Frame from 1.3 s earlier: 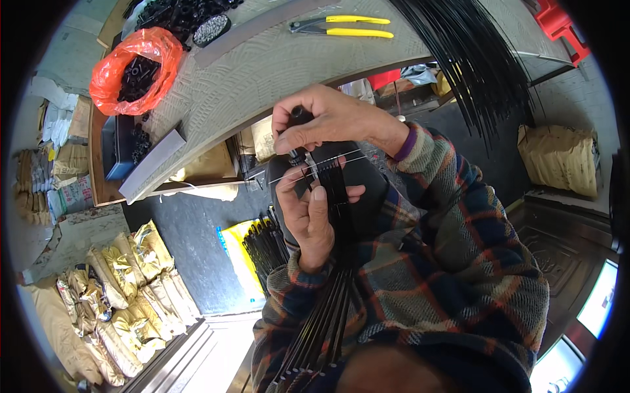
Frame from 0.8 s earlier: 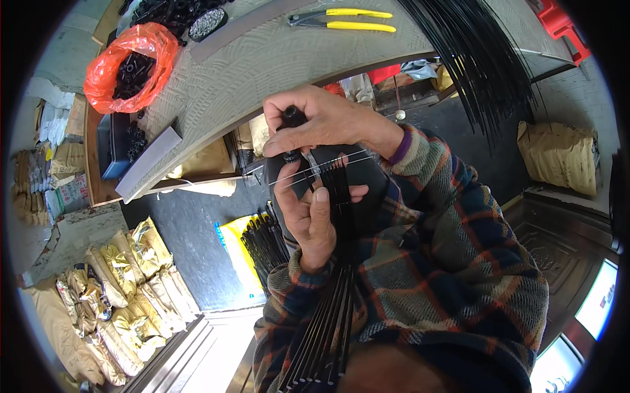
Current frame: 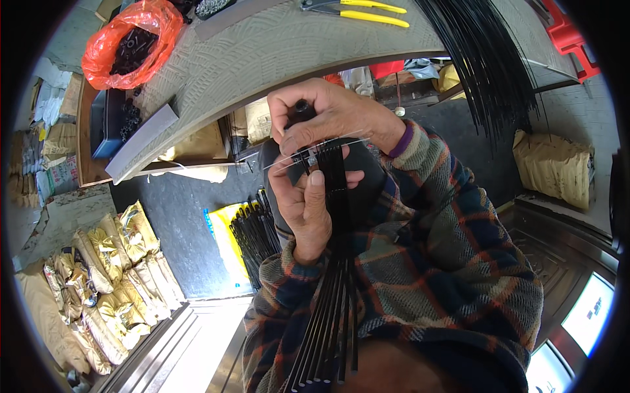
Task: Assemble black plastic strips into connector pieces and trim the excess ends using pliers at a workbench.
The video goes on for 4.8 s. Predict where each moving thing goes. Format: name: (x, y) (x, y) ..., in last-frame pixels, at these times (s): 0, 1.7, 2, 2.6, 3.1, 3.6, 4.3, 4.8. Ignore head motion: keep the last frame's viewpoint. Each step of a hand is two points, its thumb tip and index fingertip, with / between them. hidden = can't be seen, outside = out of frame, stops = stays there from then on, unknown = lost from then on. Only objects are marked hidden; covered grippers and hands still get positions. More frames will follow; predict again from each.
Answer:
bundle of black ribs threaded on wire: (338, 206) (315, 208) (316, 208) (315, 212) (313, 212) (323, 209) (325, 223) (325, 215)
black plastic tube connector: (301, 120) (334, 167) (326, 167) (331, 170) (329, 172) (358, 144) (273, 137) (272, 129)
left hand: (313, 173)/(294, 153) (273, 175)/(259, 164) (265, 178)/(263, 162) (266, 182)/(259, 171) (267, 185)/(259, 174) (287, 177)/(282, 151) (300, 180)/(292, 157) (295, 171)/(282, 144)
right hand: (282, 154)/(288, 139) (294, 185)/(290, 173) (290, 185)/(286, 164) (292, 182)/(288, 175) (289, 190)/(289, 176) (337, 137)/(326, 139) (268, 155)/(228, 115) (273, 141)/(232, 107)

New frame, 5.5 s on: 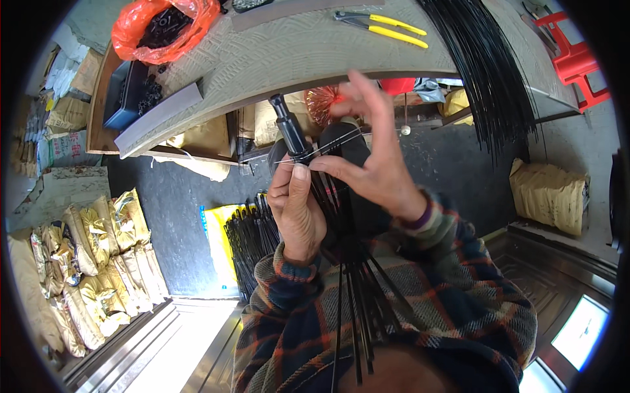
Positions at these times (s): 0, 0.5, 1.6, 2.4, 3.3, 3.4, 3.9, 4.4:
bundle of black ribs threaded on wire: (337, 211) (324, 212) (300, 195) (252, 222) (243, 221) (244, 221) (254, 227) (248, 227)
black plastic tube connector: (289, 128) (252, 149) (275, 129) (203, 198) (198, 201) (198, 202) (200, 207) (200, 212)
left hand: (298, 169)/(300, 147) (267, 182)/(278, 150) (296, 221)/(256, 150) (228, 219)/(212, 198) (217, 221)/(215, 195) (217, 220)/(216, 197) (218, 226)/(220, 202) (213, 231)/(228, 202)
right hand: (313, 164)/(347, 77) (299, 182)/(296, 180) (301, 180)/(301, 174) (256, 212)/(258, 195) (250, 224)/(253, 206) stops

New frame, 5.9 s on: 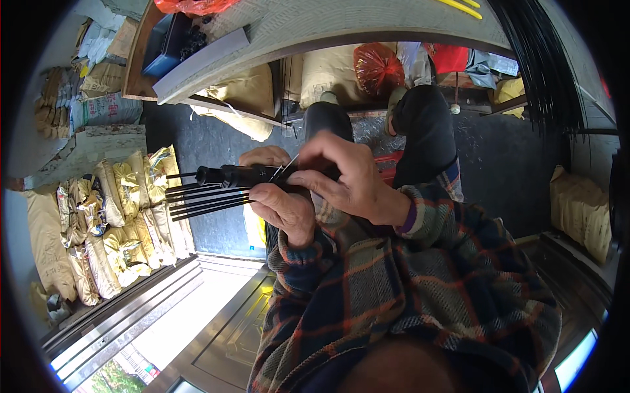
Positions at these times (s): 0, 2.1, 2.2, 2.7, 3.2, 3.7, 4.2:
bundle of black ribs threaded on wire: (281, 187) (309, 160) (311, 159) (326, 151) (336, 167) (338, 210) (339, 206)
black plastic tube connector: (234, 177) (322, 152) (323, 151) (344, 142) (353, 157) (354, 201) (359, 195)
yellow-handled pliers: hidden outside (435, 13) (399, 100) (419, 138) (436, 171) (442, 180)
left hand: (254, 195)/(272, 157) (354, 152)/(340, 150) (354, 151)/(339, 149) (366, 148)/(352, 139) (370, 155)/(358, 146) (393, 231)/(391, 172) (398, 225)/(398, 162)
right hand: (295, 181)/(305, 171) (437, 12)/(439, 12) (435, 35)/(434, 27) (428, 92)/(398, 76) (446, 136)/(438, 123) (454, 208)/(444, 167) (466, 188)/(455, 164)

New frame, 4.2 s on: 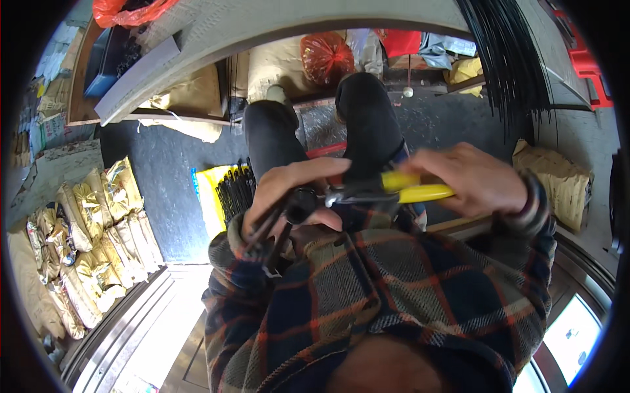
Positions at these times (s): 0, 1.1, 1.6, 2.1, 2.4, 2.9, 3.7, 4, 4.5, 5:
bundle of black ribs threaded on wire: (281, 221) (249, 187) (235, 187) (240, 201) (238, 204) (233, 182) (202, 157) (200, 172) (199, 170) (215, 146)
black plastic tube connector: (300, 206) (232, 192) (229, 178) (234, 201) (241, 201) (225, 173) (200, 124) (184, 151) (181, 151) (223, 131)
yellow-handled pliers: (386, 190) (328, 119) (324, 146) (340, 173) (350, 182) (326, 138) (284, 173) (291, 146) (285, 148) outside
left hand: (346, 232)/(339, 168) (286, 171)/(237, 115) (287, 160)/(231, 111) (302, 207)/(289, 157) (301, 222)/(301, 163) (275, 185)/(276, 138) (185, 163)/(249, 133) (178, 179)/(235, 133) (179, 178)/(228, 130) (211, 139)/(253, 116)
right hand: (420, 185)/(405, 162) (354, 111)/(327, 87) (342, 150)/(334, 132) (384, 200)/(354, 161) (394, 204)/(359, 177) (369, 135)/(356, 120) (311, 196)/(303, 196) (313, 161)/(304, 136) (299, 163)/(280, 129) outside

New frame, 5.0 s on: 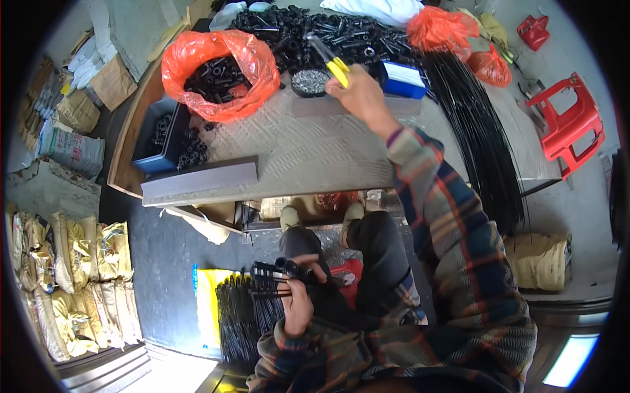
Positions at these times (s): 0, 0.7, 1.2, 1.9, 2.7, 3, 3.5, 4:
bundle of black ribs threaded on wire: (285, 280) (280, 280) (276, 295) (331, 335) (345, 339) (338, 338) stops
black plastic tube connector: (294, 269) (286, 270) (268, 283) (340, 319) (356, 323) (351, 321) (354, 324) (353, 330)
yellow-handled pliers: (333, 64) (300, 62) (319, 89) (421, 297) (449, 303) (431, 318) (432, 305) (430, 310)
left hand: (291, 277)/(314, 258) (280, 277)/(306, 263) (265, 294)/(293, 268) (349, 340)/(356, 305) (359, 342)/(369, 309) (365, 335)/(358, 305) (364, 345)/(366, 307) (365, 346)/(358, 304)
right hand: (333, 90)/(338, 85) (313, 78)/(316, 72) (313, 117)/(316, 117) (370, 318)/(367, 310) (380, 316)/(384, 306) (372, 314)/(380, 305) (374, 322)/(372, 310) (367, 326)/(367, 314)

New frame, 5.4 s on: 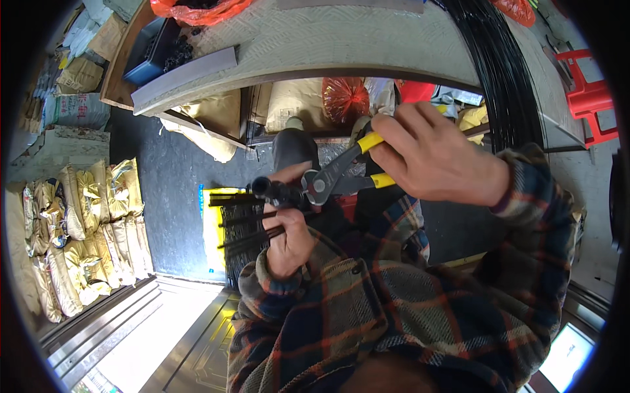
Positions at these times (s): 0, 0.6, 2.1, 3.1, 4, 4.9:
bundle of black ribs threaded on wire: (268, 214) (265, 220) (330, 134) (357, 124) (236, 151) (351, 119)
black plastic tube connector: (278, 193) (280, 205) hidden hidden hidden hidden
yellow-handled pliers: (359, 167) (369, 188) (382, 39) stops
left hand: (280, 218)/(298, 168) (278, 226)/(309, 189) (331, 147)/(310, 103) (339, 128)/(331, 117) (268, 146)/(270, 133) (338, 97)/(324, 71)
right hand: (392, 161)/(383, 139) (400, 206)/(389, 188) (318, 134)/(314, 129) (395, 120)/(327, 99) (205, 26)/(198, 27) (351, 79)/(339, 50)

